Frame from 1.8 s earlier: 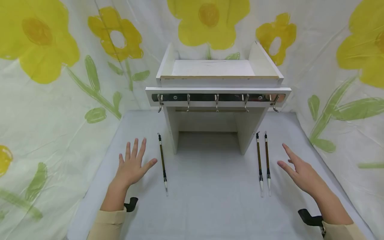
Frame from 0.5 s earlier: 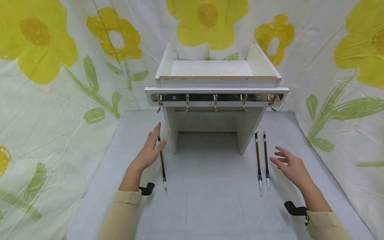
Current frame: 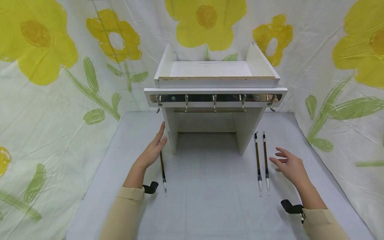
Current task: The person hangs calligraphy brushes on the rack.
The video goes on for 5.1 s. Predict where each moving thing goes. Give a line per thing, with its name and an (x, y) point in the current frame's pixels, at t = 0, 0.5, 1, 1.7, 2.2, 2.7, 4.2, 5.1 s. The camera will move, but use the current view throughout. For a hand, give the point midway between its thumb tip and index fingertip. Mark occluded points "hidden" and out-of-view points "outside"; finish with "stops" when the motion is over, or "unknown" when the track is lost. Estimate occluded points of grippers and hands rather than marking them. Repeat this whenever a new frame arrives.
brown calligraphy brush: (266, 162) (266, 162) (266, 162) (267, 163) (269, 163) (273, 160) (266, 150) (246, 147)
right hand: (270, 153) (267, 154) (265, 155) (264, 158) (268, 159) (270, 158) (256, 151) (236, 147)

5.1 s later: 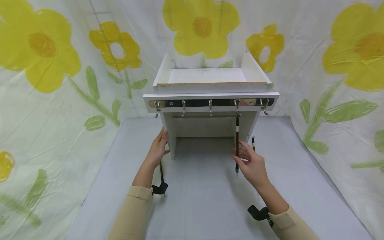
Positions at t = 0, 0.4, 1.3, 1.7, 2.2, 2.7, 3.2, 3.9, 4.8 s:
brown calligraphy brush: (237, 146) (228, 136) stops
brown calligraphy brush: (256, 167) (256, 167) (257, 168) (262, 158) (272, 138) (224, 152) (216, 152) (214, 149) (207, 138)
right hand: (233, 150) (245, 147) (258, 167) (257, 159) (259, 142) (220, 158) (211, 158) (210, 154) (254, 126)

